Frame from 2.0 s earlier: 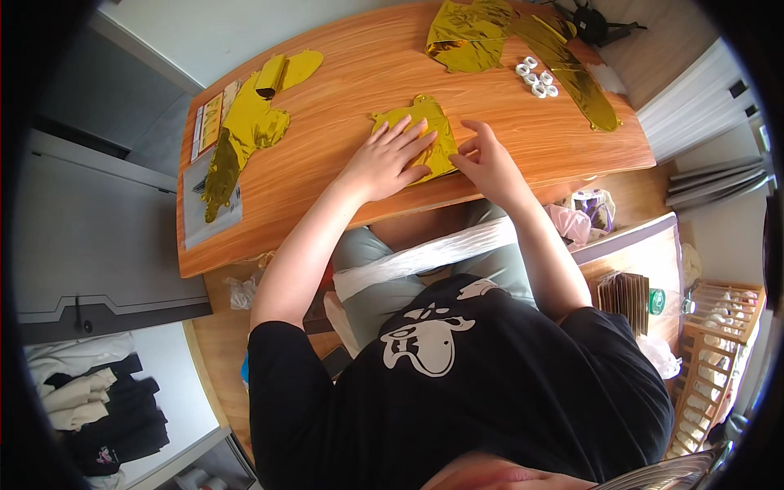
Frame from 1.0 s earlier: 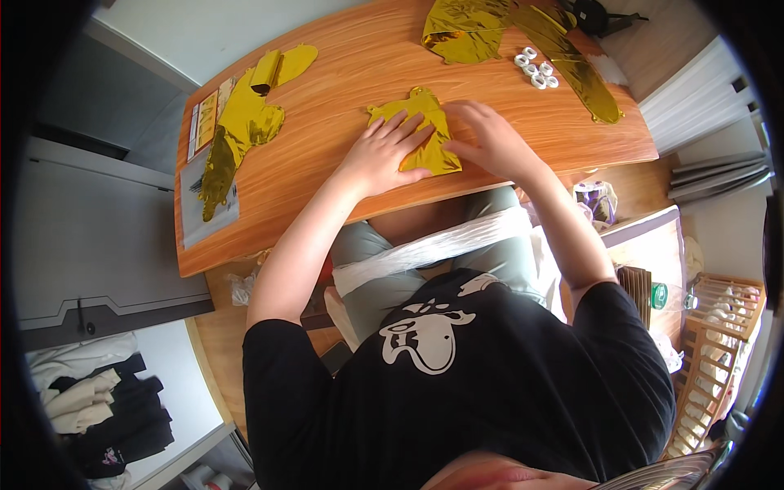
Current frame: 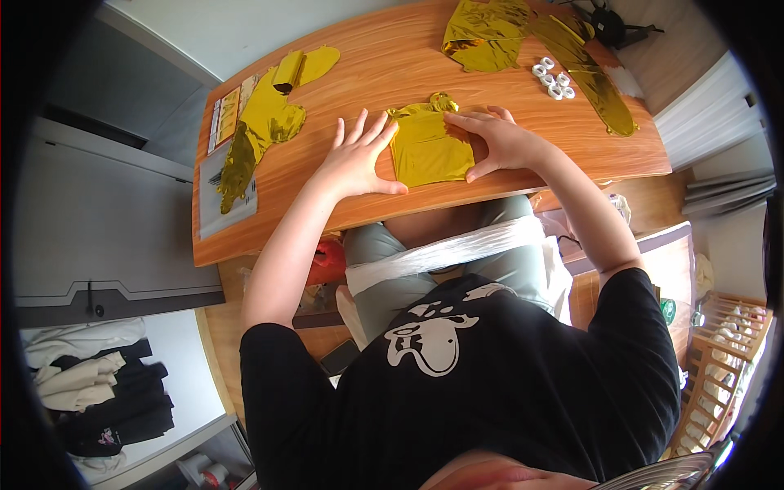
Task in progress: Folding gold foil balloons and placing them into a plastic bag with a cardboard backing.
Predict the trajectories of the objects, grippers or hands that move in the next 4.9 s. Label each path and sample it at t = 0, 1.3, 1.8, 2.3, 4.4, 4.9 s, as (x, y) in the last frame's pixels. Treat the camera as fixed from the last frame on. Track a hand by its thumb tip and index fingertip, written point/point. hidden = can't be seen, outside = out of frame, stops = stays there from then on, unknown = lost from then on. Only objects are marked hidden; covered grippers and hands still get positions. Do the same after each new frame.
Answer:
left hand: (403, 195)/(393, 122) (462, 169)/(441, 117) unknown
right hand: (470, 181)/(447, 112) (469, 158)/(457, 102) (500, 174)/(475, 158) (421, 146)/(433, 103) unknown

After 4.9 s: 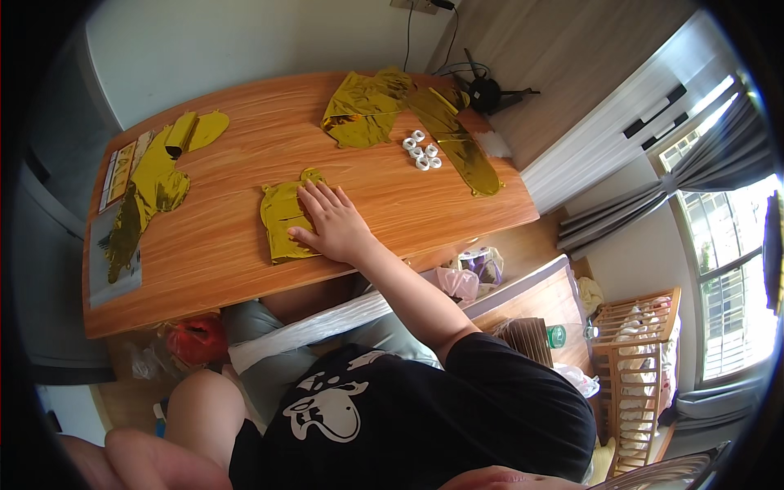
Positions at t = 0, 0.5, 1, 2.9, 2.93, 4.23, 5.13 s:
gold foil balloon: (298, 219) (298, 219) (298, 219) (298, 219) (298, 219) (314, 226) (319, 252)

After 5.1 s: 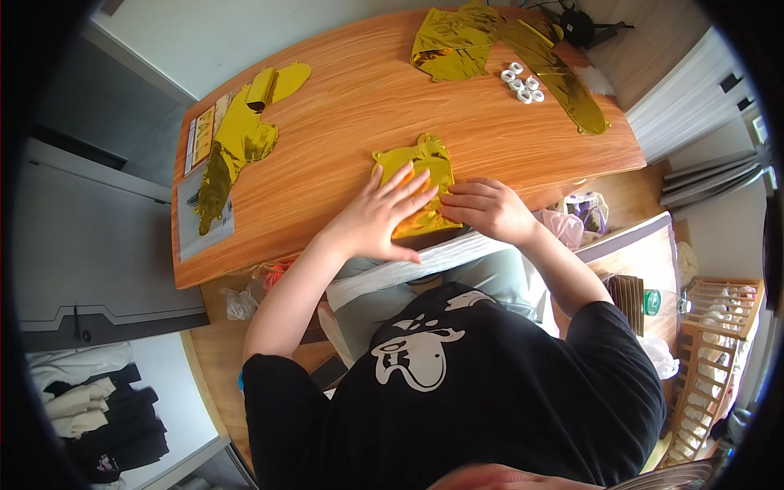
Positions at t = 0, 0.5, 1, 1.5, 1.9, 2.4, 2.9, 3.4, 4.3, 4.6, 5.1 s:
gold foil balloon: (419, 187) (418, 211) (397, 176) (405, 178) stops
left hand: (418, 254)/(429, 183) (388, 233)/(394, 195) (363, 159)/(354, 138) (398, 155)/(402, 124) (401, 158)/(401, 125) (402, 161)/(400, 127) unknown
right hand: (465, 219)/(448, 206) (457, 203)/(444, 182) (413, 138)/(407, 113) (415, 137)/(409, 114) (427, 140)/(415, 129) (420, 136)/(407, 130) (417, 141)/(403, 135) (415, 140)/(404, 134) (423, 145)/(415, 138) (427, 148)/(414, 138) (430, 153)/(414, 144)

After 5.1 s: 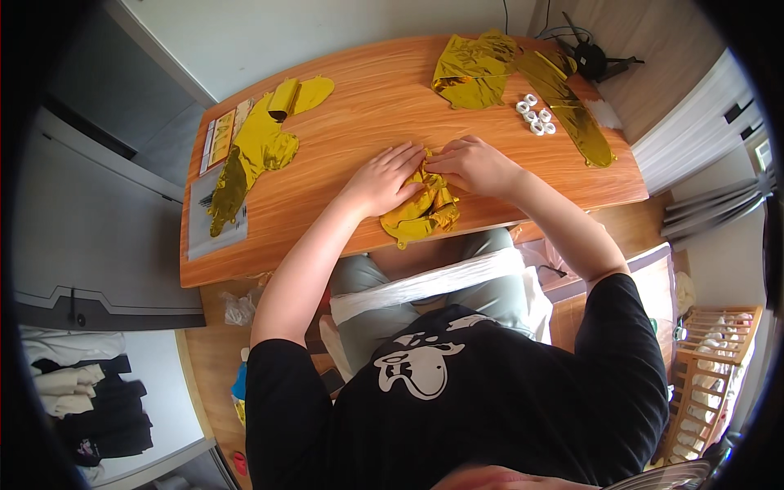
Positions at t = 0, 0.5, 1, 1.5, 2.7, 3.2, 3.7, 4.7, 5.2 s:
left hand: (419, 184)/(421, 151) (420, 186)/(420, 146) (418, 169)/(431, 147) (426, 184)/(431, 151) (422, 186)/(428, 145) (411, 178)/(423, 152) (403, 186)/(400, 157) (418, 192)/(418, 162) unknown
right hand: (446, 178)/(432, 168) (451, 182)/(431, 168) (450, 183)/(430, 168) (454, 189)/(438, 180) (434, 184)/(434, 177) (423, 183)/(421, 168) (429, 195)/(423, 184) (443, 219)/(452, 210) (454, 220)/(457, 201)

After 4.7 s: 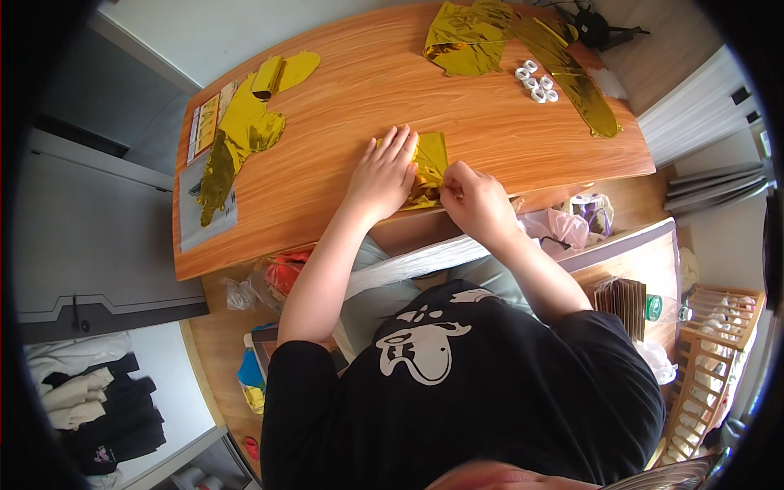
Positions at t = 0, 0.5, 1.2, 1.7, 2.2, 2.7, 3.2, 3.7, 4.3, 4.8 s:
right hand: (441, 192)/(451, 183) (453, 193)/(456, 173) (464, 217)/(459, 192) (457, 197)/(441, 185) (428, 159)/(428, 156) (418, 154)/(423, 151) (416, 152)/(424, 149) (417, 153)/(422, 147) (440, 211)/(429, 192) (430, 194)/(431, 178)

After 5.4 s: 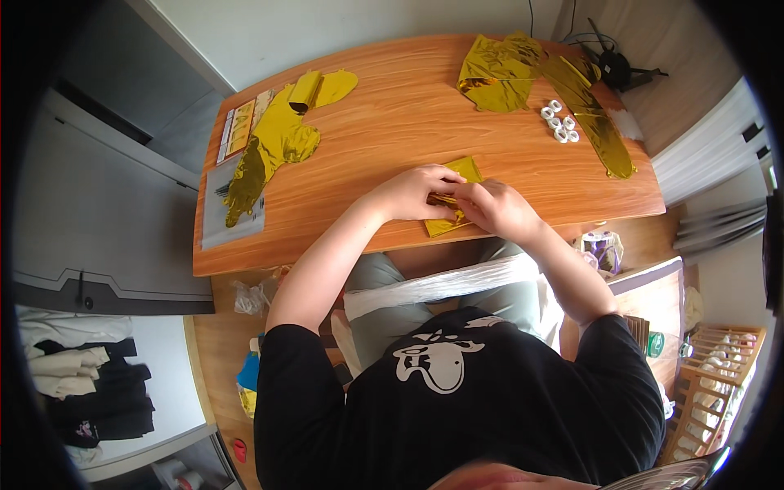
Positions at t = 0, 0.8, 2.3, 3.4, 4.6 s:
left hand: (453, 214)/(463, 194) (452, 180)/(460, 165) (435, 197)/(464, 174) (446, 213)/(467, 179) (447, 214)/(466, 179)
right hand: (462, 211)/(462, 199) (482, 186)/(492, 166) (489, 202)/(497, 191) (497, 213)/(503, 205) (501, 202)/(499, 189)

